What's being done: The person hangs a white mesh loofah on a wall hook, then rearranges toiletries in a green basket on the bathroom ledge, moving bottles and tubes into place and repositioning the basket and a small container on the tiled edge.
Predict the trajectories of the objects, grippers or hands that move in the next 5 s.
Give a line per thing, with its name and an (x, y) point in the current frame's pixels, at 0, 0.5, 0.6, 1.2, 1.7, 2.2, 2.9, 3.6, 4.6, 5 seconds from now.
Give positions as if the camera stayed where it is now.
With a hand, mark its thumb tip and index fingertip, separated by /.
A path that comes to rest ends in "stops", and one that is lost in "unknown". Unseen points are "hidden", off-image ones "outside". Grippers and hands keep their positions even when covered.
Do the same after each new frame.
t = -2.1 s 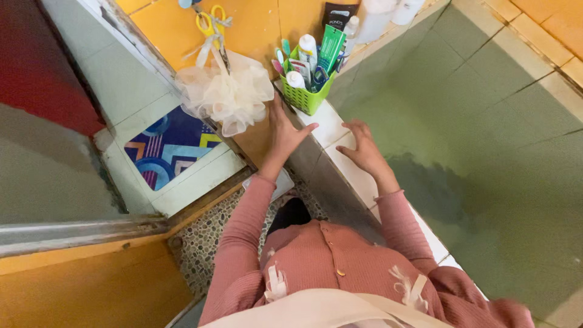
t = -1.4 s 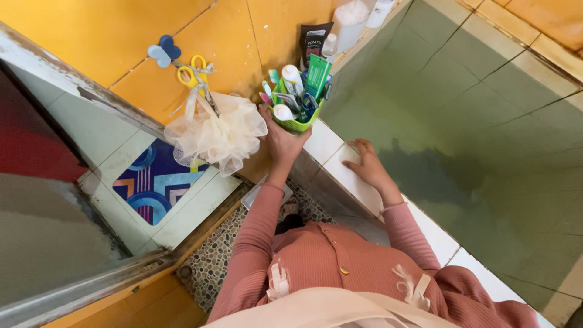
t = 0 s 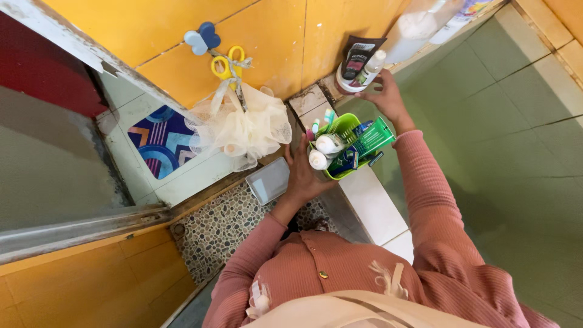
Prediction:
green plastic toiletry basket: (342, 150) (348, 144) (348, 143) (350, 143) (350, 143) (350, 143) (350, 143) (350, 143) (353, 139) (348, 141)
small round white container: (352, 80) (340, 89) (340, 88) (340, 88) (340, 87) (336, 91) (316, 103) stops
dark brown tube with white label: (363, 47) (343, 64) (343, 64) (343, 64) (342, 64) (339, 67) (313, 80) stops
small black Pond's tube: (355, 64) (332, 96) (328, 102) (302, 138) (302, 127) (295, 118) (301, 137) (297, 136) (304, 106) (315, 101)
left hand: (340, 179)/(306, 135) (345, 175)/(310, 131) (346, 176)/(309, 131) (308, 152)/(308, 124) (306, 137)/(313, 112) (298, 134)/(299, 109) (304, 151)/(297, 127) (295, 153)/(292, 128) (307, 111)/(305, 105) (320, 103)/(319, 96)
right hand: (354, 94)/(369, 65) (349, 100)/(355, 74) (349, 101)/(355, 74) (347, 102)/(355, 74) (336, 101)/(353, 60) (331, 106)/(347, 63) (317, 116)/(329, 68) (372, 84)/(374, 67) (338, 176)/(384, 148) (331, 170)/(385, 149)

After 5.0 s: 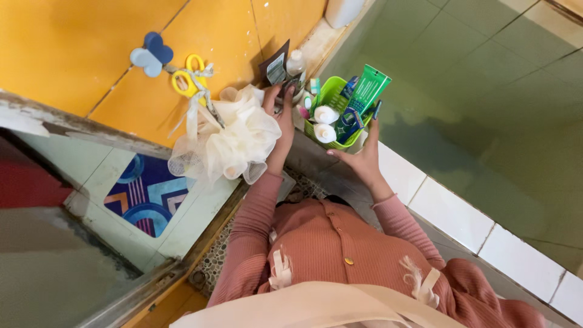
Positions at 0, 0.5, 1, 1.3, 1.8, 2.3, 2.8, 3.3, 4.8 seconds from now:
green plastic toiletry basket: (339, 115) (341, 111) (361, 73) (346, 46) (328, 37) (325, 33) (324, 36) (359, 59) (315, 106)
pair of white toothpaste tubes: (325, 124) (328, 119) (354, 68) (332, 33) (315, 30) (317, 28) (317, 28) (351, 50) (306, 112)
left hand: (292, 90)/(288, 84) (289, 95)/(274, 79) (296, 125)/(276, 108) (295, 130)/(275, 111) (292, 134)/(273, 116) (294, 128)/(276, 109) (302, 128)/(285, 110) (299, 133)/(283, 114) (379, 171)/(382, 167)
right hand: (329, 153)/(373, 110) (331, 140)/(366, 104) (350, 96)/(398, 64) (332, 66)/(386, 34) (314, 62)/(362, 29) (313, 61)/(355, 19) (311, 62)/(359, 9) (344, 81)/(400, 47) (418, 121)/(408, 121)

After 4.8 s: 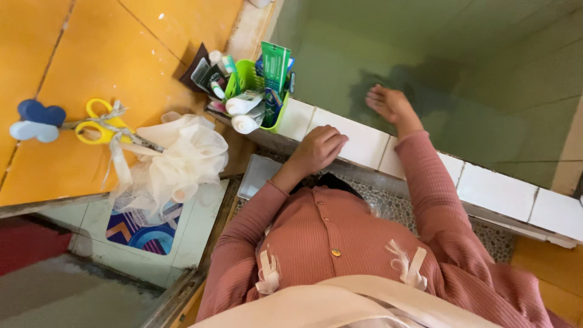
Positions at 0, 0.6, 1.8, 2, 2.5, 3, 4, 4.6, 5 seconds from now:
clear pump bottle: outside outside outside outside outside outside (226, 13) stops
left hand: (342, 145)/(344, 140) (325, 123)/(325, 114) (352, 95)/(356, 93) (332, 116)/(338, 106) (269, 152)/(264, 141) (270, 145)/(230, 133) (279, 142)/(236, 130) (283, 152)/(231, 131) (276, 152)/(220, 133)
right hand: (374, 79)/(366, 81) (322, 95)/(316, 92) (379, 133)/(375, 120) (360, 121)/(359, 116) (290, 49)/(284, 5) outside (235, 53)/outside outside outside

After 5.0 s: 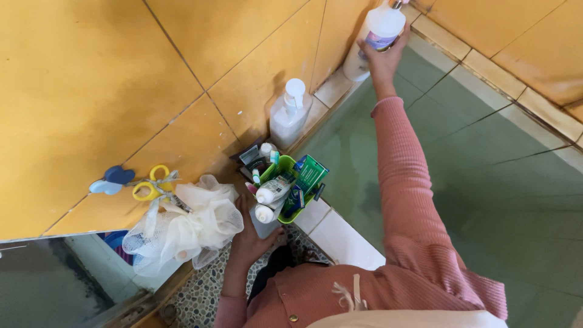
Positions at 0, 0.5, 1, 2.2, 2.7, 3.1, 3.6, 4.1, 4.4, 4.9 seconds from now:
white pump bottle with purple label: (376, 38) (369, 44) (350, 53) (320, 91) (317, 109) stops
left hand: (281, 231)/(241, 196) (279, 227)/(241, 194) (275, 227)/(238, 196) (281, 232)/(242, 200) (279, 242)/(245, 214) (291, 243)/(281, 218) (352, 243)/(358, 230) (391, 239)/(390, 230) (405, 244)/(406, 246) (372, 249)/(367, 249)
right hand: (355, 32)/(413, 4) (349, 49)/(395, 5) (337, 74)/(369, 18) (316, 109)/(330, 55) (332, 127)/(345, 97) (357, 191)/(360, 177) (400, 241)/(404, 222) (439, 280)/(445, 278) (428, 290)/(435, 286) (422, 281)/(426, 281)

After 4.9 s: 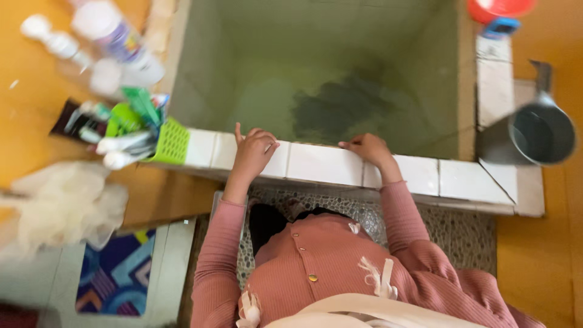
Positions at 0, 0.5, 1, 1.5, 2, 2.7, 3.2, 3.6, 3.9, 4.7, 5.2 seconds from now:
pair of white toothpaste tubes: (126, 151) (126, 151) (126, 151) (126, 151) (126, 151) (125, 144) (126, 117) (127, 98) (130, 93) (125, 94) (58, 133)
left hand: (276, 146)/(274, 149) (247, 173)/(226, 158) (249, 171)/(228, 157) (202, 191)/(190, 184) (152, 182)/(119, 177) (139, 146)/(112, 136) (140, 121)/(114, 100) (148, 102)/(109, 81) (148, 97)/(118, 79) (150, 97)/(112, 80) (47, 214)/(78, 146)
right hand: (339, 147)/(347, 147) (320, 156)/(314, 141) (287, 142)/(290, 139) (271, 129)/(270, 126) (264, 118)/(264, 114) (246, 125)/(246, 124) (242, 126)/(244, 124) (240, 126)/(243, 124) (243, 126)/(244, 125) stops

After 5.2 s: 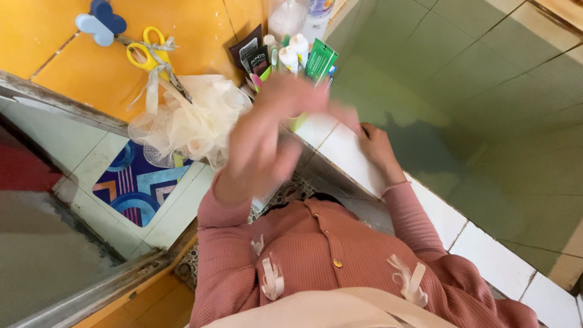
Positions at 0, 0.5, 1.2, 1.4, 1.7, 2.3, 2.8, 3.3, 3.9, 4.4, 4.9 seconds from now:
dark brown tube with white label: (247, 48) (247, 48) (247, 48) (247, 48) (247, 48) (247, 48) (250, 47) (248, 39) (265, 72) (284, 90) (285, 92)
left hand: (288, 150)/(329, 95) (217, 214)/(421, 229) (190, 208)/(383, 208) (187, 223)/(379, 213) (205, 222)/(349, 195) (206, 273)/(280, 189) (232, 53)/(229, 39) (232, 41)/(230, 35) (236, 76)/(234, 67) (267, 80)/(266, 72) (266, 80)/(268, 73)

